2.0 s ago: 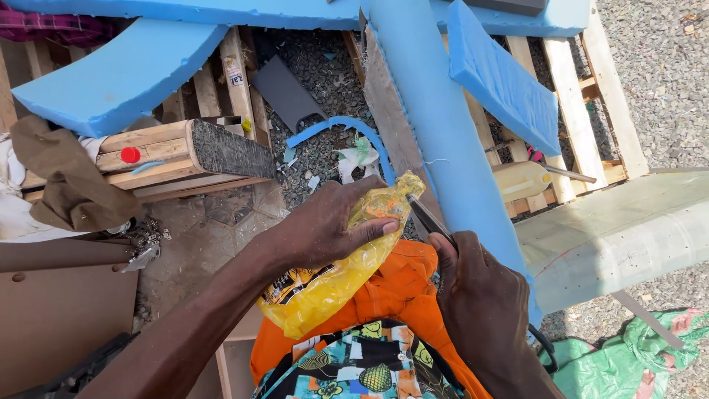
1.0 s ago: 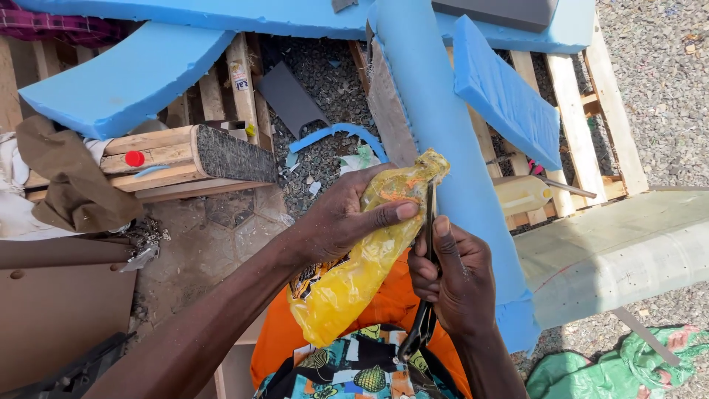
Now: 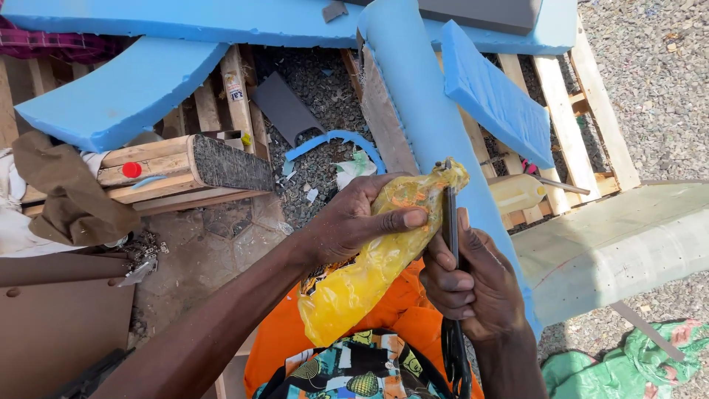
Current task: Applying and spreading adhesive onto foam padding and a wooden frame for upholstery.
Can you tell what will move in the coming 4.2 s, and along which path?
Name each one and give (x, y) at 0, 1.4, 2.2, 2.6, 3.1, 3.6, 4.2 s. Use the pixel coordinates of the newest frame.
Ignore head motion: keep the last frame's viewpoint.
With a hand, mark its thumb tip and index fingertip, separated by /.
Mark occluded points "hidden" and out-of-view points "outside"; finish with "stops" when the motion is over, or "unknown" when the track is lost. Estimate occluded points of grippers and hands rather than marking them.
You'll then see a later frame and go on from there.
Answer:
crumpled plastic bottle of yellow glue: (374, 253) (382, 249) (405, 288) (381, 327) (367, 310) (368, 265) (360, 233)
black-handled scissors: (452, 266) (491, 263) (532, 279) stops
left hand: (420, 216)/(431, 207) (415, 228)/(407, 201) (460, 288)/(468, 248) (447, 347)/(454, 342) (437, 343)/(446, 335) (428, 319)/(435, 247) (450, 304)/(446, 290)
right hand: (467, 221)/(447, 269) (491, 241)/(492, 251) (493, 289)/(488, 321) (482, 364)/outside (470, 375)/outside (449, 296)/(477, 326) (450, 342)/(480, 379)

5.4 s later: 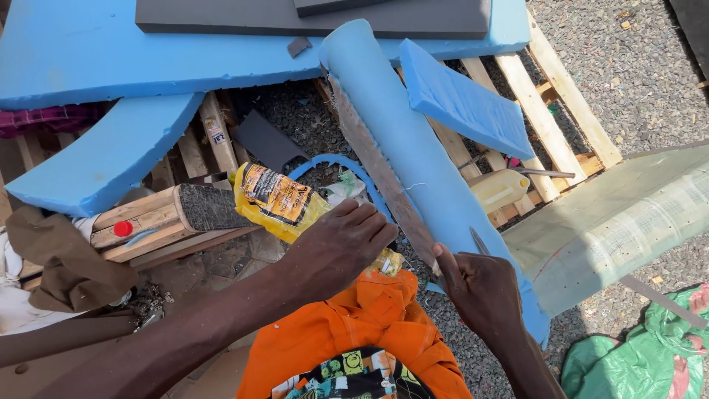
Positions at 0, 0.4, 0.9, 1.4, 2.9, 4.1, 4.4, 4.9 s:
crumpled plastic bottle of yellow glue: (305, 219) (308, 219) (315, 227) (311, 223) (368, 210) (399, 242) (407, 237) (396, 246)
black-handled scissors: (482, 246) (482, 246) (482, 246) (482, 246) hidden (458, 266) (450, 261) (440, 269)
left hand: (382, 245)/(386, 234) (383, 242)/(389, 233) (370, 248)/(394, 234) (404, 261)/(392, 248) (413, 255)/(415, 250) (416, 248)/(405, 248) (419, 252)/(404, 240) (410, 266)/(382, 223)
right hand: (435, 252)/(462, 292) (435, 263)/(464, 294) (419, 278)/(433, 261) (404, 272)/(400, 261) (435, 286)/(427, 294) (454, 280)/(450, 277) (449, 278)/(445, 269) (432, 280)/(438, 284)

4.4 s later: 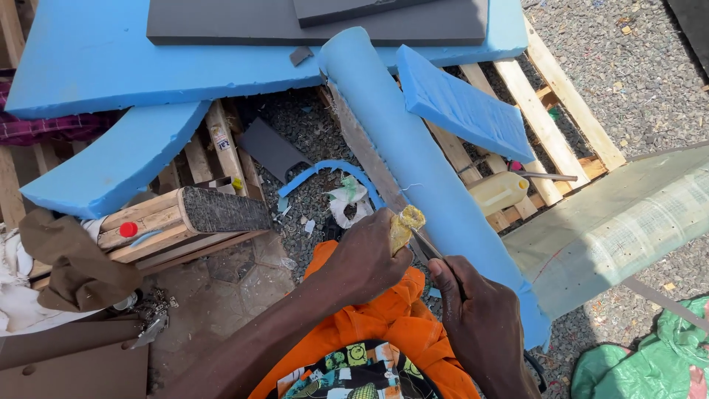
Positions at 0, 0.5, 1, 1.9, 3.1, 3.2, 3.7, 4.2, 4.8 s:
crumpled plastic bottle of yellow glue: (397, 235) (388, 245) (356, 322) (379, 264) (372, 232) (371, 239) (363, 249) (359, 268) (350, 289)
black-handled scissors: (436, 257) (428, 266) (425, 230) (498, 267) (514, 273) stops
left hand: (408, 250)/(393, 239) (401, 265)/(374, 223) (422, 315)/(411, 299) (399, 276)/(388, 249) (408, 255)/(434, 243) (415, 255)/(428, 246) (418, 262)/(429, 245) (417, 287)/(427, 268) (400, 287)/(395, 271)
right hand: (435, 273)/(433, 265) (420, 277)/(427, 281) (418, 243)/(415, 265) (477, 249)/(485, 238) (448, 291)/(452, 264) (448, 295)/(452, 269) (455, 293)/(451, 279) (463, 255)/(457, 303) (415, 286)/(447, 227)

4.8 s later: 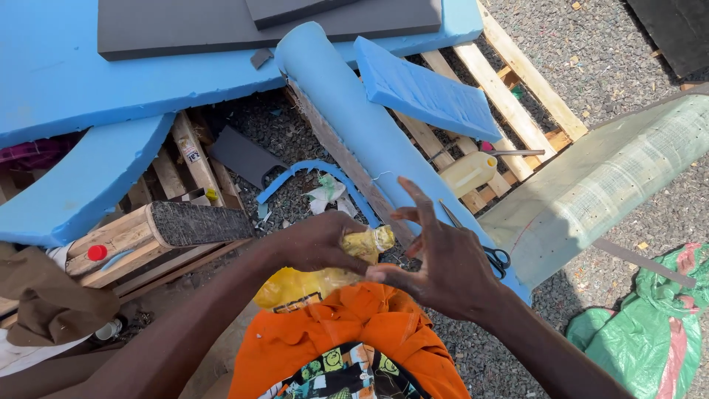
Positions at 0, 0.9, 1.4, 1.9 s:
crumpled plastic bottle of yellow glue: (319, 275) (307, 276) (308, 240) (316, 244)
left hand: (368, 267)/(364, 253) (348, 289)/(363, 264) (362, 263)/(365, 222) (368, 265)/(371, 224)
right hand: (379, 262)/(406, 201) (355, 303)/(377, 216) (386, 253)/(382, 223) (382, 264)/(389, 226)

